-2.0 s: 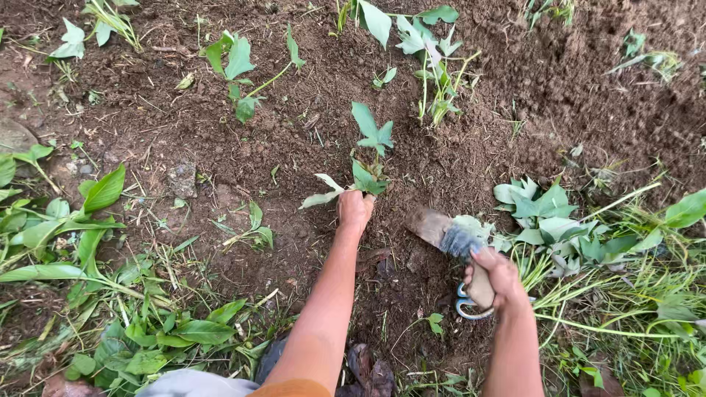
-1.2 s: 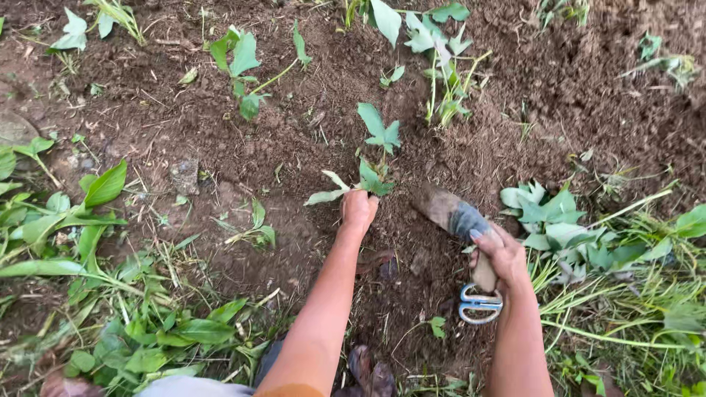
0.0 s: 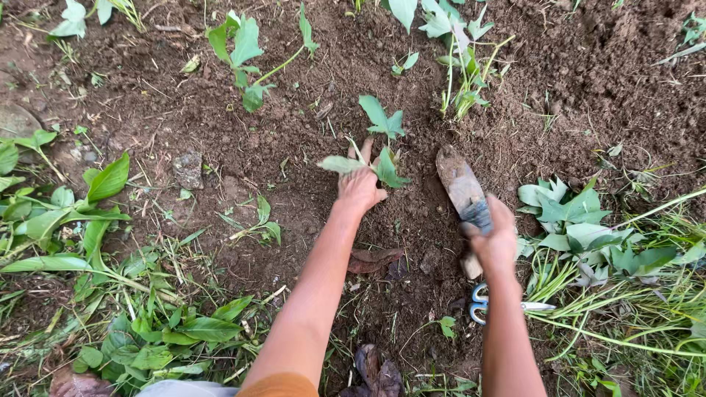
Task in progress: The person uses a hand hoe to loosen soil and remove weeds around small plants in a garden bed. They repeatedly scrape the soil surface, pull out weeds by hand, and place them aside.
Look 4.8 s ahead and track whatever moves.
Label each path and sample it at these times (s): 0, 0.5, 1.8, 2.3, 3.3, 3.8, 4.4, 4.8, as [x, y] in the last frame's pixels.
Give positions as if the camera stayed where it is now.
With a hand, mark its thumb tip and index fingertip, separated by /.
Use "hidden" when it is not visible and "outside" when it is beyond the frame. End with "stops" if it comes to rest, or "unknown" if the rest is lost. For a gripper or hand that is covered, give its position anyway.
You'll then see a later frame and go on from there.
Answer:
broad knife with blue-wrapped wooden handle: [473, 212] [471, 210] [471, 210] [471, 210] [466, 213] [497, 241] [470, 261] [416, 256]
left hand: [383, 199]/[377, 157] [386, 196]/[375, 172] [373, 202]/[374, 193] [378, 215]/[380, 195] [389, 241]/[372, 224] [393, 242]/[395, 231] [350, 229]/[351, 228] [344, 246]/[343, 235]
right hand: [460, 223]/[488, 194] [389, 225]/[398, 177] [406, 235]/[400, 198] [408, 208]/[411, 197] [469, 244]/[489, 233] [523, 271]/[532, 252] [511, 280]/[503, 257] [461, 268]/[448, 251]

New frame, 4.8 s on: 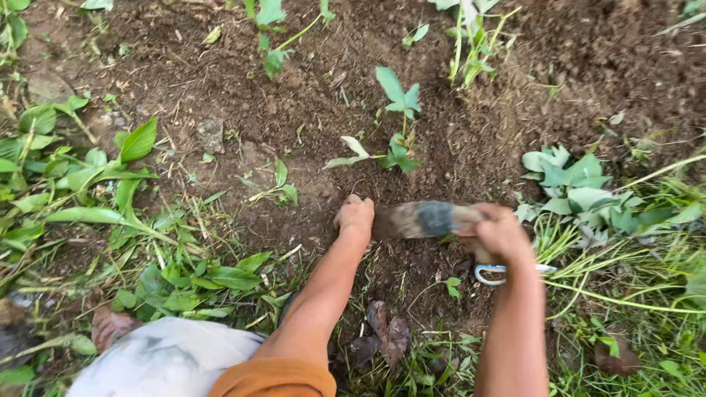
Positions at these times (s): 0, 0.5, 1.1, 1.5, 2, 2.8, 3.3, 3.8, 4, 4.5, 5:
broad knife with blue-wrapped wooden handle: [434, 218] [408, 225] [428, 219] [398, 203] [363, 193] [362, 216] [513, 195] [498, 200] [552, 185] [490, 187] [514, 215]
left hand: [364, 214]/[363, 204] [351, 210]/[355, 206] [341, 204]/[344, 197] [322, 194]/[322, 187] [306, 196]/[304, 186] [318, 186]/[320, 183] [371, 194]/[371, 174] [391, 190]/[387, 167] [391, 192]/[390, 163] [399, 185]/[393, 158] [413, 231]/[410, 234]
right hand: [478, 230]/[466, 214] [448, 240]/[441, 221] [469, 237]/[459, 220] [423, 215]/[417, 202] [386, 208]/[385, 196] [391, 226]/[392, 210] [532, 212]/[560, 201] [509, 228]/[518, 220] [562, 207]/[574, 198] [496, 204]/[501, 202] [515, 224]/[547, 210]

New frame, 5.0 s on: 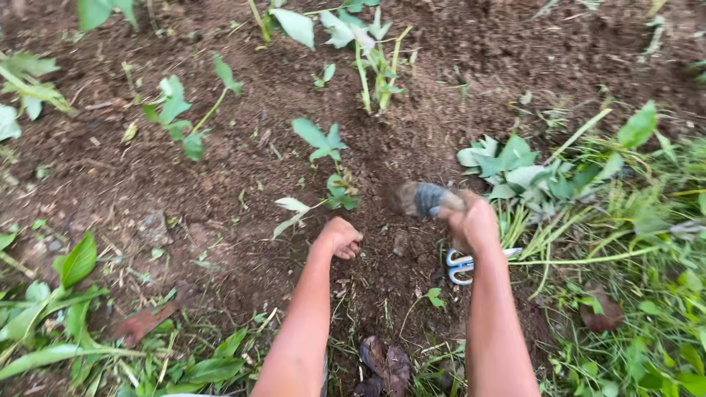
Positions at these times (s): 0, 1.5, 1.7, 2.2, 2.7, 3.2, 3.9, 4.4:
broad knife with blue-wrapped wooden handle: [428, 200] [421, 235] [466, 246] [558, 353] [564, 344] [556, 333] [576, 332] [571, 327]
blue and white scissors: [468, 264] [468, 264] [468, 264] [493, 277] [514, 283] [485, 238] [468, 205] [468, 205]
left hand: [360, 236]/[359, 240] [377, 215]/[378, 210] [392, 220]/[394, 219] [470, 259]/[465, 256] [496, 273]/[493, 265] [466, 235]/[462, 228] [508, 252]/[491, 237] [506, 259]/[500, 248]
right hand: [433, 206]/[458, 184] [422, 250]/[450, 241] [467, 266]/[492, 259] [561, 368]/[585, 374] [565, 356]/[590, 356] [560, 339]/[576, 335] [587, 343]/[617, 331] [583, 343]/[605, 335]

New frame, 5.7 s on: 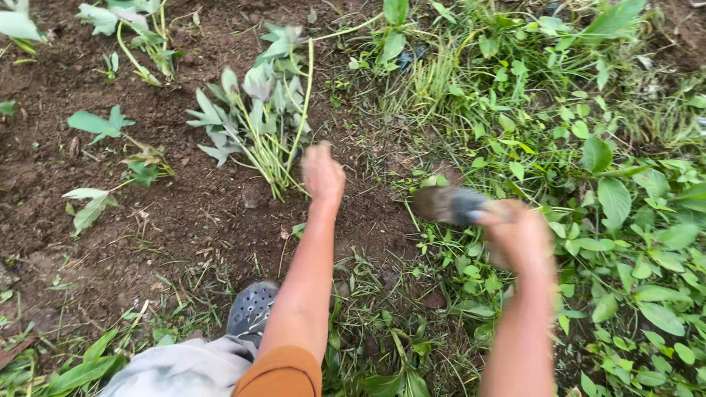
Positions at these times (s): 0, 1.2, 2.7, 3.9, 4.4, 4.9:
broad knife with blue-wrapped wooden handle: [463, 206] [483, 196] [453, 195] [446, 181] [461, 177] [454, 177]
clump of grassy weeds: [425, 183] [410, 172] [376, 169] [395, 163] [371, 141] [399, 139]
left hand: [328, 162]/[327, 144] [409, 172]/[405, 165] [371, 174]/[367, 169] [389, 160]/[388, 142] [365, 166]/[354, 151] [388, 155]/[386, 142]
right hand: [479, 222]/[491, 217] [499, 212]/[505, 202] [465, 219]/[479, 192] [450, 206]/[467, 173] [459, 188]/[474, 166] [457, 187]/[468, 163]

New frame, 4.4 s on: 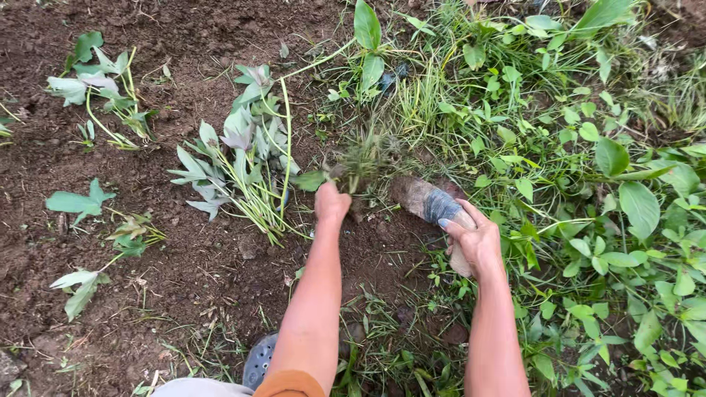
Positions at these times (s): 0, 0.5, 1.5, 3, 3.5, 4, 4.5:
broad knife with blue-wrapped wooden handle: [439, 206] [432, 207] [465, 186] [389, 176] [395, 172] [388, 160] [387, 155]
clump of grassy weeds: [351, 168] [377, 163] [372, 171] [340, 166] [332, 159] [322, 156] [305, 158]
left hand: [346, 197]/[334, 182] [368, 184]/[363, 171] [355, 183]/[354, 178] [330, 176]/[321, 163] [329, 174]/[319, 163] [325, 170]/[309, 166] [310, 173]/[297, 166]
right hand: [439, 220]/[452, 192] [435, 220]/[446, 189] [479, 209]/[491, 176] [404, 186]/[418, 156] [411, 187]/[419, 166] [403, 178]/[412, 154] [395, 174]/[403, 145]

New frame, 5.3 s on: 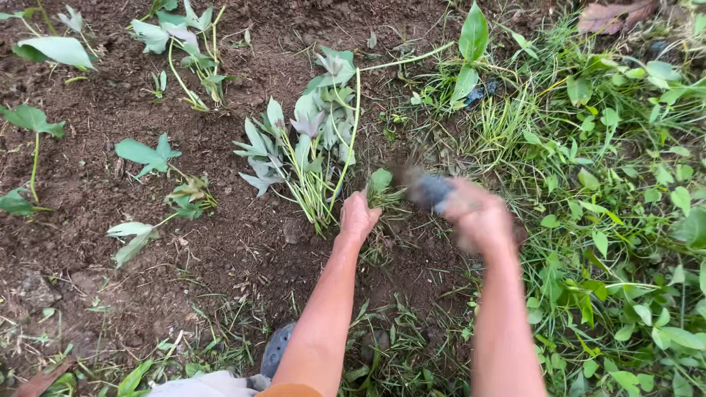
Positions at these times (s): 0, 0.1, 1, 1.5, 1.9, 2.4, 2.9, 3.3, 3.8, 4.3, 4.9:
broad knife with blue-wrapped wooden handle: [430, 192] [428, 197] [514, 211] [514, 248] [559, 270] [565, 283] [502, 277] [579, 276] [547, 263] [520, 272] [601, 331]
clump of grassy weeds: [382, 191] [377, 190] [415, 207] [426, 230] [415, 219] [434, 219] [464, 231] [451, 228] [395, 207] [402, 222] [505, 260]
left hand: [378, 211]/[369, 191] [373, 207]/[357, 186] [400, 224]/[401, 207] [415, 265]/[408, 212] [402, 237]/[396, 209] [413, 240]/[425, 213] [442, 241]/[450, 236] [426, 239]/[434, 225] [386, 229]/[379, 206] [404, 245]/[390, 223] [512, 268]/[502, 244]
right hand: [449, 206]/[464, 173] [433, 219]/[442, 184] [512, 234]/[531, 196] [523, 271]/[533, 238] [586, 304]/[596, 264] [590, 317]/[598, 277] [522, 294]/[527, 273] [586, 303]/[600, 271] [555, 292]/[567, 259] [537, 298]/[541, 260] [614, 361]/[620, 319]

